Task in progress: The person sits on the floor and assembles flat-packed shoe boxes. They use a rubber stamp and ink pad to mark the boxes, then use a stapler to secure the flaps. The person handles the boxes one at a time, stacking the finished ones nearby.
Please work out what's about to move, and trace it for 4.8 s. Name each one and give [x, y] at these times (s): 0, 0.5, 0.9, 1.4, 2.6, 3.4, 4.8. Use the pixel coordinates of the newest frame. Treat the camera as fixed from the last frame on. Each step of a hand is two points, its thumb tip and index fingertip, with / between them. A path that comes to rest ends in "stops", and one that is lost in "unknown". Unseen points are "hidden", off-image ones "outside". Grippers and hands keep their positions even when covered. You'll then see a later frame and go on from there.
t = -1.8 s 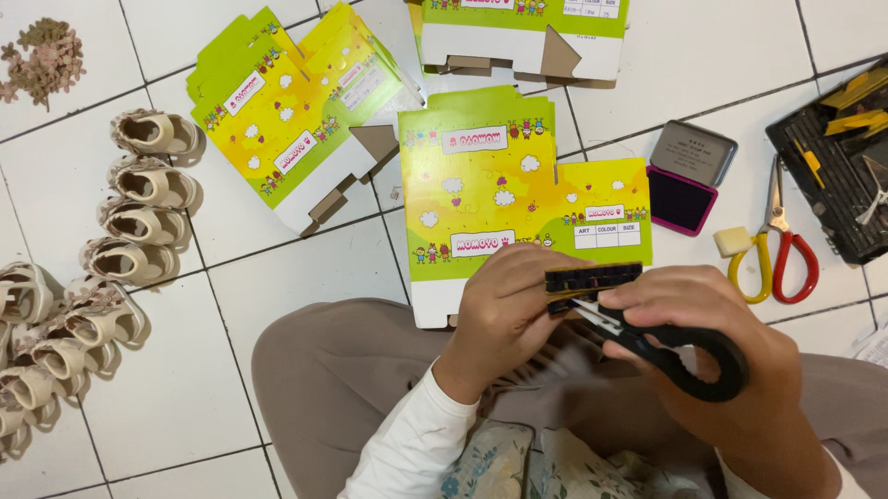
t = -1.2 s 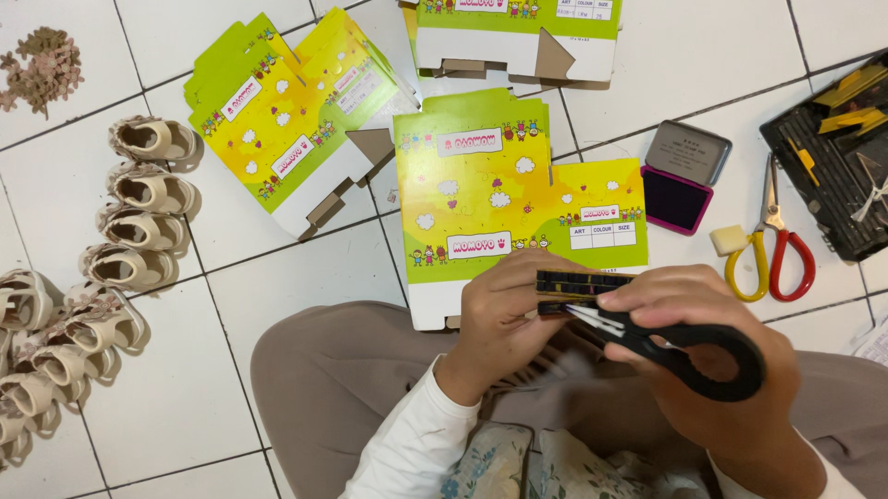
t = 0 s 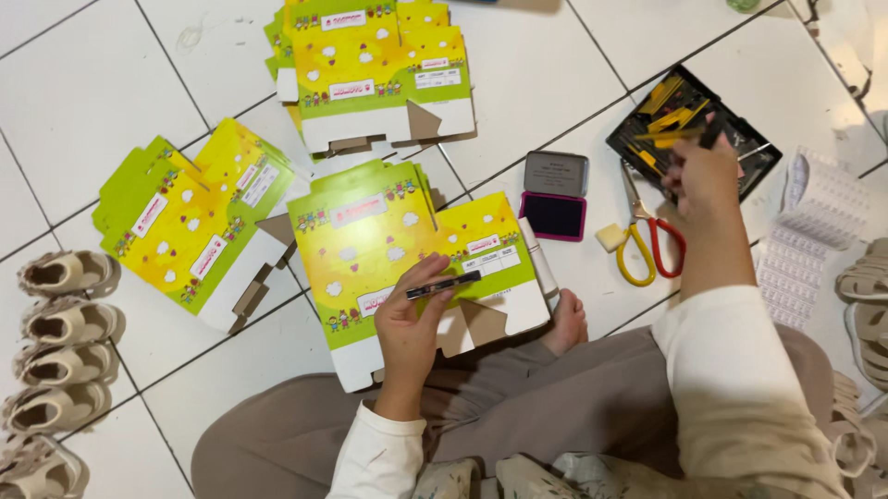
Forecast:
yellow and black rubber stamp: [443, 286] [441, 278] [438, 281] [442, 281] [560, 203] stops
yellow holder strip with black rubber type: [672, 134] [663, 161] stops
white paper roll: [538, 256] [538, 256] [538, 256] [538, 256] [530, 260] [526, 232] [729, 152]
left hand: [452, 291]/[450, 274] [448, 286]/[445, 269] [447, 287]/[446, 272] [449, 292]/[453, 270] [476, 356]/[445, 289] stops
right hand: [677, 136]/[695, 112] [680, 156]/[695, 150] [656, 158]/[676, 123] [463, 293]/[457, 275] [529, 254]/[545, 244] [520, 254]/[541, 240] [716, 159]/[715, 173]

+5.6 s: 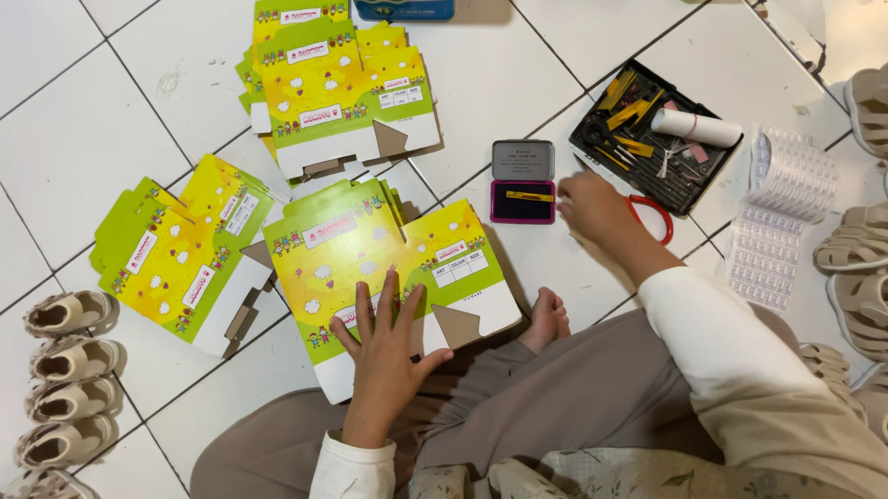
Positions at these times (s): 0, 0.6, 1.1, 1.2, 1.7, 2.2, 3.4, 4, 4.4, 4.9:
yellow and black rubber stamp: [529, 197] [512, 201] [512, 193] [512, 198] [460, 274] [460, 276] [525, 319] [526, 191] [508, 201] [462, 259]
flat green and yellow shoe box: [377, 281] [377, 281] [377, 281] [377, 281] [377, 281] [377, 281] [329, 307] [100, 159] stops
left hand: [453, 356]/[418, 287] [451, 354]/[417, 287] [441, 358]/[423, 284] [440, 358]/[424, 287] [435, 350]/[426, 289] [432, 343]/[425, 289] [310, 390]/[296, 383] [292, 315]/[270, 302] [403, 329]/[390, 308] [442, 358]/[425, 294]
right hand: [551, 204]/[555, 193] [515, 201]/[511, 201] [513, 193]/[508, 191] [506, 191]/[501, 187] [475, 281]/[459, 271] [472, 281]/[456, 270] [531, 314]/[526, 318] [522, 185]/[522, 183] [502, 195]/[499, 191] [475, 252]/[465, 248]

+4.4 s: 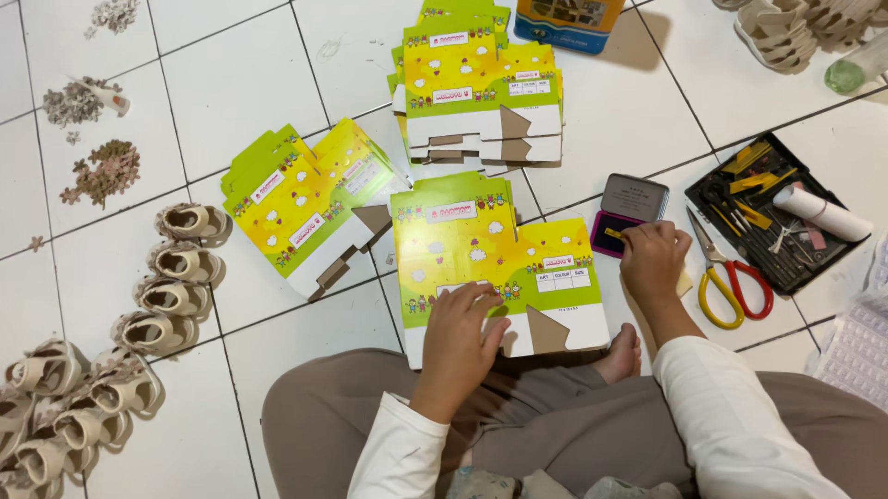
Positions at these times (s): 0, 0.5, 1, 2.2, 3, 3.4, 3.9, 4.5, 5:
yellow and black rubber stamp: [620, 236] [565, 277] [553, 292] [628, 234] [623, 237] [557, 284] [550, 291] [612, 303] [626, 314]
flat green and yellow shoe box: [484, 269] [484, 269] [484, 269] [479, 149] [483, 96] stops
flat green and yellow shoe box: hidden hidden hidden [485, 274] [485, 274] [485, 274] [485, 274] [485, 274] [488, 248]
left hand: [506, 323]/[498, 301] [525, 363]/[531, 298] [520, 357]/[534, 297] [390, 236]/[370, 218] [531, 334]/[523, 303] [521, 337]/[533, 298] [522, 351]/[535, 296] [445, 328]/[419, 302] [407, 325]/[390, 309]
right hand: [619, 228]/[617, 224] [583, 273]/[576, 266] [566, 298]/[560, 287] [640, 237]/[630, 227] [625, 230]/[624, 226] [571, 291]/[563, 279] [566, 297]/[556, 285] [626, 305]/[625, 296] [638, 315]/[630, 311]

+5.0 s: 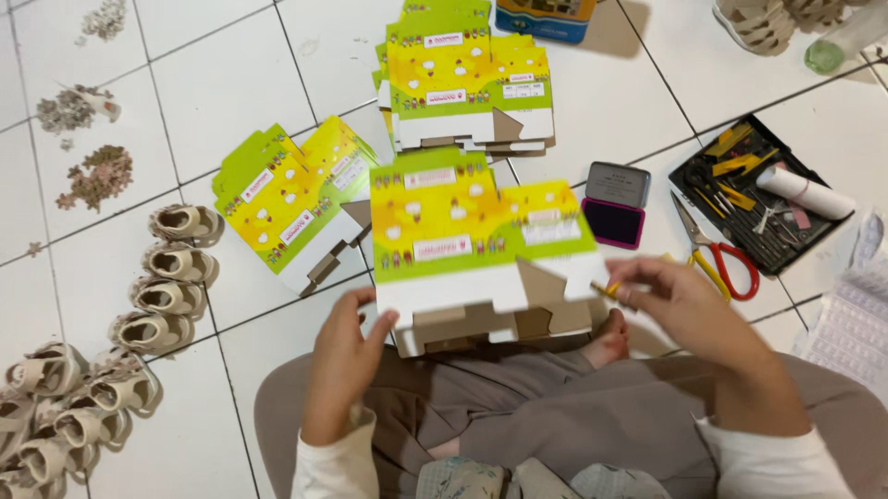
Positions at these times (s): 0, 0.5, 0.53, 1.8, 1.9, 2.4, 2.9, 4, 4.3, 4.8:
yellow and black rubber stamp: [608, 292] [631, 209] [629, 212] [533, 273] [530, 274] [594, 305] [586, 333] [601, 217] [544, 260] [531, 280]
flat green and yellow shoe box: [470, 233] [460, 85] [460, 85] [460, 85] [460, 85] [460, 85] [460, 85] hidden hidden hidden
flat green and yellow shoe box: hidden [466, 257] [466, 257] [466, 257] [466, 257] [466, 257] [464, 254] [457, 87] stops
left hand: [391, 309]/[375, 295] [445, 286]/[441, 272] [456, 293]/[450, 277] [506, 330]/[517, 276] [508, 326]/[518, 272] [408, 333]/[380, 319] [395, 338]/[377, 336] [512, 350]/[521, 290] [509, 339]/[513, 289] [504, 323]/[512, 287]
right hand: [618, 293]/[611, 290] [638, 205]/[637, 201] [636, 208]/[634, 205] [549, 281]/[539, 268] [549, 280]/[537, 266] [601, 305]/[600, 296] [593, 331]/[594, 333] [603, 210]/[599, 207] [559, 261]/[553, 253] [544, 287]/[536, 277]

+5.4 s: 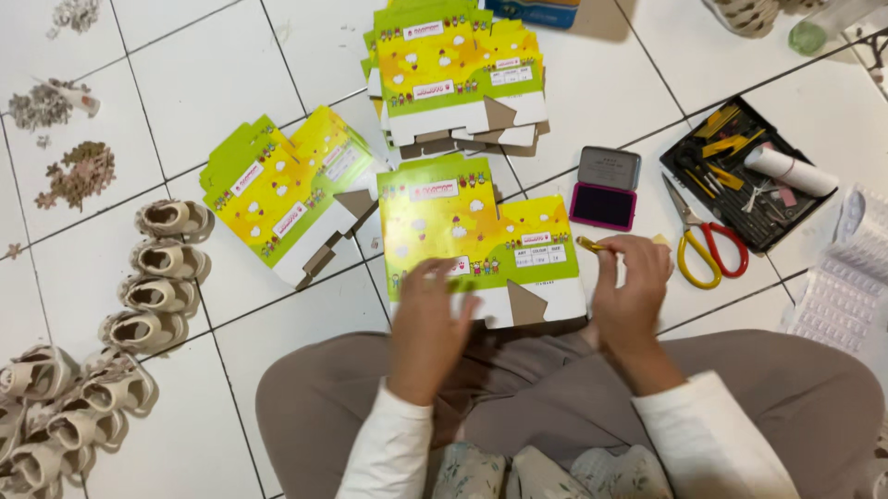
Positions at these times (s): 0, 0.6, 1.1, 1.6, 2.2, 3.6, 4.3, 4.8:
yellow and black rubber stamp: [592, 247] [610, 233] [623, 209] [601, 189] [528, 250] [615, 254] [611, 203] [604, 201]
flat green and yellow shoe box: [469, 245] [466, 179] [451, 76] stops
flat green and yellow shoe box: hidden [470, 237] [470, 237] [470, 237] [470, 237] [353, 149] [288, 184] [288, 184]
left hand: [471, 302]/[448, 268] [377, 245]/[367, 237] [474, 291]/[459, 272] [517, 324]/[512, 260] [509, 318]/[507, 256] [298, 252]/[280, 232] [367, 235]/[365, 223] [392, 236]/[391, 222]
right hand: [599, 258]/[595, 254] [618, 240]/[609, 231] [630, 206]/[631, 202] [606, 186]/[605, 183] [546, 259]/[532, 245] [626, 257]/[618, 249] [612, 193]/[615, 196] [609, 200]/[607, 194]

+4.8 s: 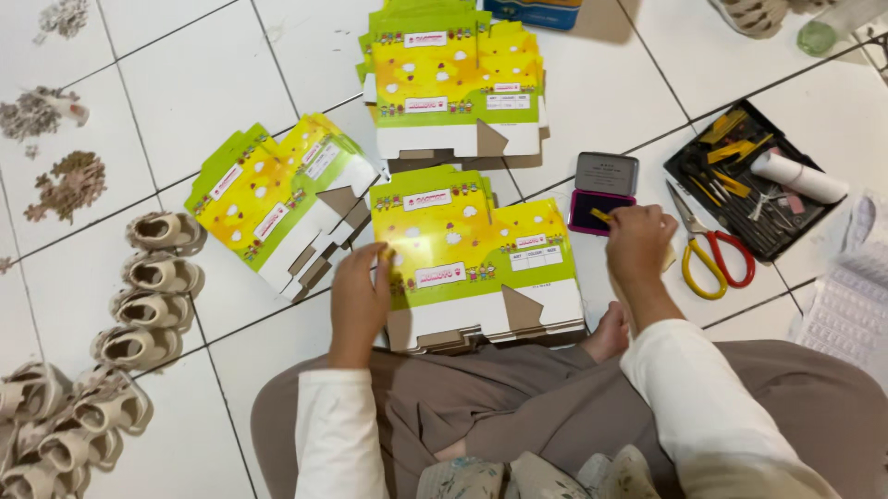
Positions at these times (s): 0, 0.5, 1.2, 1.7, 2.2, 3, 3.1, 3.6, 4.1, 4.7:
yellow and black rubber stamp: [605, 216] [593, 199] [526, 265] [577, 268] [565, 294] [625, 248] [626, 240] [600, 204] [558, 252] [535, 264]
flat green and yellow shoe box: [463, 254] [463, 254] [463, 254] [463, 254] [480, 246] [262, 169] [282, 198] stops
left hand: [386, 258]/[386, 243] [506, 347]/[509, 287] [491, 316]/[510, 263] [425, 302]/[401, 279] [417, 314]/[404, 316] [240, 250]/[226, 247] [232, 257]/[202, 269] [431, 260]/[430, 242] [515, 336]/[526, 286] [510, 335]/[518, 273]
right hand: [611, 215]/[609, 209] [597, 205]/[594, 199] [542, 270]/[532, 260] [590, 264]/[588, 258] [574, 303]/[571, 299] [633, 244]/[626, 235] [626, 236]/[622, 231] [602, 199]/[602, 198] [570, 250]/[562, 240] [552, 271]/[540, 258]

